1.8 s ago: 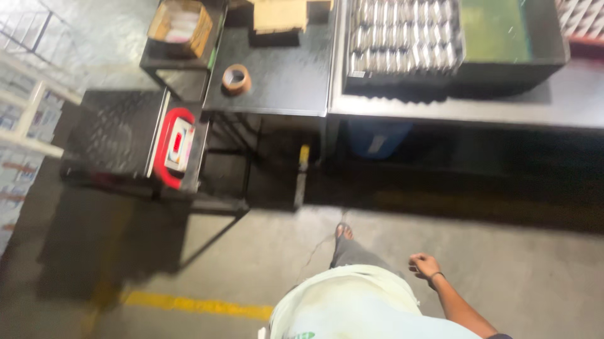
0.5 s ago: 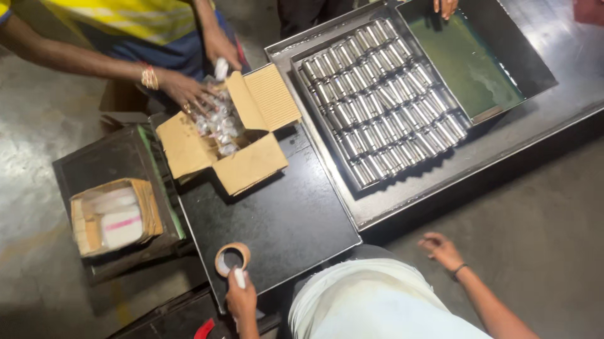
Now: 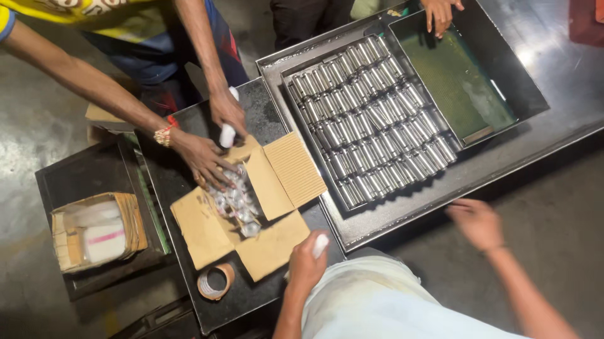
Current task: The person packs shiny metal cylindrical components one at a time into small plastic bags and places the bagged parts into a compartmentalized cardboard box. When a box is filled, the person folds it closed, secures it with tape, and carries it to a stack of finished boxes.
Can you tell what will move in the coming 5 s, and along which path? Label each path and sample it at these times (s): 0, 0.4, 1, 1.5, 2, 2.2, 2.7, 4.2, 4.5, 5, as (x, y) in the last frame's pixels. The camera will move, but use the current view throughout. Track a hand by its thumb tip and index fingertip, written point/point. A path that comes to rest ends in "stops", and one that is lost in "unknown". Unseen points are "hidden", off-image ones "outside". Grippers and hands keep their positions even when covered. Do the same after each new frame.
cardboard box with bagged metal parts: (243, 201) (243, 201) (244, 200) (242, 199) (243, 199) (245, 201) (282, 223) (287, 232) (295, 230) (293, 228)
bundle of white plastic bags: (320, 246) (172, 293) (222, 298) (259, 302) (249, 295) (250, 282) hidden (270, 286) (269, 284) (270, 271)
left hand: (321, 248)/(322, 234) (193, 276)/(173, 266) (207, 297)/(200, 289) (262, 296)/(259, 284) (254, 288)/(248, 275) (257, 275)/(246, 260) (194, 330)/(179, 328) (284, 283)/(261, 270) (283, 276)/(262, 266) (281, 269)/(263, 255)
right hand: (455, 213)/(455, 205) (315, 248)/(308, 216) (298, 235)/(294, 204) (293, 235)/(285, 209) (292, 231)/(290, 208) (293, 235)/(294, 216) (336, 258)/(335, 239) (331, 290)/(319, 278) (328, 251)/(333, 219) (339, 241)/(342, 218)

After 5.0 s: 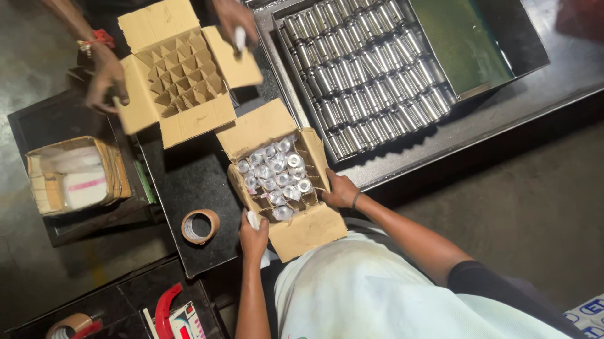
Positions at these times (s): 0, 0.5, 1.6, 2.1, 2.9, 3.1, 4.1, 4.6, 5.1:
cardboard box with bagged metal parts: (277, 179) (282, 180) (290, 180) stops
bundle of white plastic bags: (253, 220) (254, 219) (260, 213) (269, 215) (274, 209) (271, 210) stops
left hand: (264, 219)/(246, 205) (267, 214)/(250, 201) (272, 210)/(251, 197) (277, 214)/(267, 200) (279, 215)/(270, 205) stops
right hand: (324, 194)/(328, 172) (327, 193)/(323, 175) (324, 158)/(320, 149) (320, 151)/(314, 148) (313, 149)/(317, 150) (312, 151)/(315, 150) (320, 164)/(322, 163) (327, 169)/(321, 166) (325, 174)/(327, 175)

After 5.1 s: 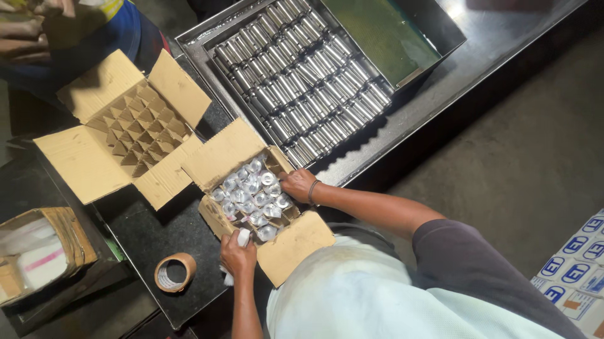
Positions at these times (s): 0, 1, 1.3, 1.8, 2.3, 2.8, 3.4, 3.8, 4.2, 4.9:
bundle of white plastic bags: (243, 238) (262, 254) (276, 232) (277, 214) (261, 224) (284, 225) (253, 279) (262, 277) (259, 268) (265, 212)
shiny metal cylinder: hidden hidden hidden hidden (287, 126) (287, 195) (313, 231) (268, 230) (255, 238) hidden
small clear plastic bag: hidden hidden hidden (305, 228) (286, 219) (267, 205) (307, 241) (268, 230) (255, 238) hidden
left hand: (252, 236)/(242, 231) (252, 237)/(254, 229) (266, 221)/(263, 211) (293, 208)/(290, 209) (275, 214)/(271, 223) (285, 226)/(280, 209) (239, 256)/(243, 262) (253, 260)/(254, 253) (250, 253)/(252, 244) (273, 213)/(267, 211)
right hand: (291, 187)/(293, 186) (301, 198)/(299, 197) (281, 215)/(281, 211) (302, 214)/(291, 198) (283, 134)/(295, 128) (300, 201)/(299, 201) (320, 226)/(310, 224) (278, 246)/(247, 231) (260, 236)/(248, 229) (293, 193)/(282, 172)

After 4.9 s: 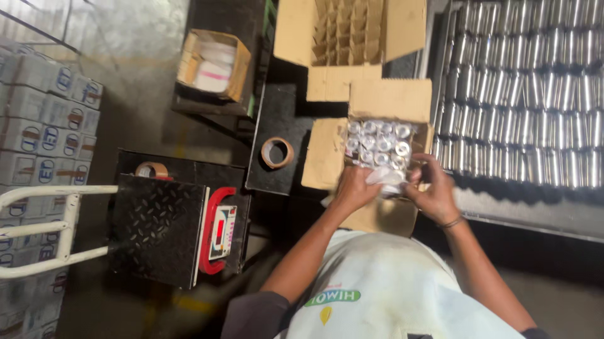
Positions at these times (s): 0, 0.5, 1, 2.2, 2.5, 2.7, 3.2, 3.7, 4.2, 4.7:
bundle of white plastic bags: (374, 178) (378, 173) (384, 180) (273, 150) (287, 166) (296, 177) (317, 202) (369, 196) (350, 181) (371, 200)
shiny metal cylinder: (455, 156) (460, 147) (404, 169) (359, 161) hidden hidden hidden hidden hidden hidden
shiny metal cylinder: hidden hidden hidden hidden hidden hidden hidden hidden (471, 141) (392, 189)
small clear plastic bag: (393, 178) (381, 155) (371, 155) (356, 160) hidden hidden hidden hidden hidden hidden
small clear plastic bag: hidden hidden hidden hidden hidden hidden hidden (361, 183) (352, 167) (382, 183)
left hand: (380, 185)/(376, 179) (390, 176)/(383, 171) (387, 187)/(392, 178) (260, 122)/(266, 128) outside outside (316, 177)/(321, 173) (385, 202)/(379, 206) (364, 180)/(362, 175) (373, 200)/(378, 190)
right hand: (410, 185)/(418, 161) (450, 151)/(466, 165) (415, 179)/(414, 176) (356, 169)/(354, 158) (345, 172)/(344, 165) (353, 163)/(349, 156) (350, 199)/(354, 197) (387, 216)/(388, 190) (466, 135)/(481, 139) (399, 200)/(402, 193)

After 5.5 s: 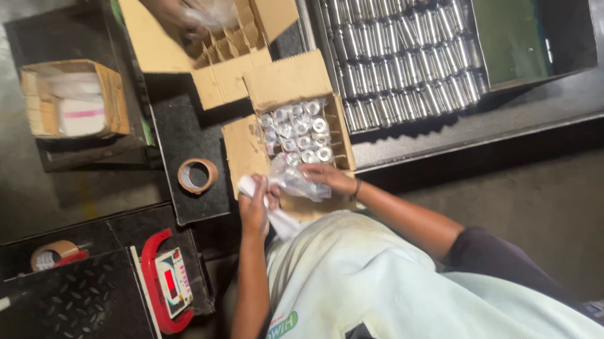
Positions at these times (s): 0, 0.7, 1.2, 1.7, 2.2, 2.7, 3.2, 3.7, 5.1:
bundle of white plastic bags: (268, 206) (265, 209) (270, 204) (265, 211) (251, 212) (285, 172) (298, 165) (305, 161) (271, 214)
shiny metal cylinder: (302, 183) (273, 129) hidden hidden hidden hidden hidden hidden hidden
shiny metal cylinder: hidden hidden hidden hidden hidden hidden (374, 106) (320, 151) (319, 178)
small clear plastic bag: (298, 181) (273, 129) hidden hidden hidden hidden hidden hidden hidden
small clear plastic bag: hidden hidden hidden hidden hidden (297, 164) (301, 155) (313, 157) (319, 178)
left hand: (266, 179)/(268, 181) (251, 180)/(255, 188) (256, 176)/(258, 183) (242, 184)/(249, 188) (246, 191)/(249, 184) (302, 169)/(300, 175) (311, 160)/(305, 163) (322, 160)/(323, 158) (266, 184)/(266, 190)
right hand: (300, 175)/(291, 163) (269, 148)/(276, 142) (280, 153)/(275, 146) (262, 153)/(260, 145) (262, 165)/(268, 155) (312, 181)/(310, 161) (369, 115)/(383, 122) (322, 162)/(314, 144) (310, 183)/(310, 175)

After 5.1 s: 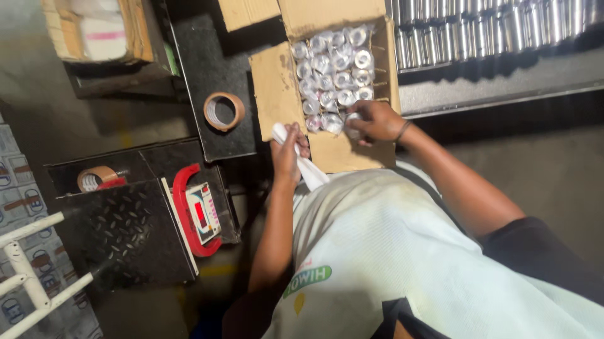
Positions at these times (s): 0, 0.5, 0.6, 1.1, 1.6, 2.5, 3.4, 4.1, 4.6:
bundle of white plastic bags: (300, 157) (330, 131) (340, 133) (324, 104) (315, 106) (334, 97) (321, 132) (333, 120) (363, 86)
shiny metal cylinder: (355, 122) (350, 119) (348, 118) (343, 115) hidden hidden hidden hidden hidden
shiny metal cylinder: hidden hidden hidden hidden hidden (389, 96) (365, 103) hidden hidden
small clear plastic bag: (355, 122) (350, 119) (348, 118) (343, 115) hidden hidden hidden hidden hidden
small clear plastic bag: hidden hidden (344, 96) (288, 104) (335, 99) (352, 81) (360, 105) hidden hidden
left hand: (297, 125)/(296, 131) (327, 118)/(331, 107) (335, 115)/(339, 102) (339, 103)/(326, 110) (326, 108)/(315, 103) (347, 96)/(345, 93) (321, 98)/(325, 107) (332, 101)/(338, 94) (373, 93)/(364, 89)
right hand: (345, 128)/(345, 119) (348, 130)/(353, 116) (367, 101)/(367, 102) (409, 80)/(415, 55) (388, 70)/(411, 33) (409, 90)/(397, 101) (366, 114)/(364, 99) (355, 110)/(360, 99) (380, 103)/(372, 78)

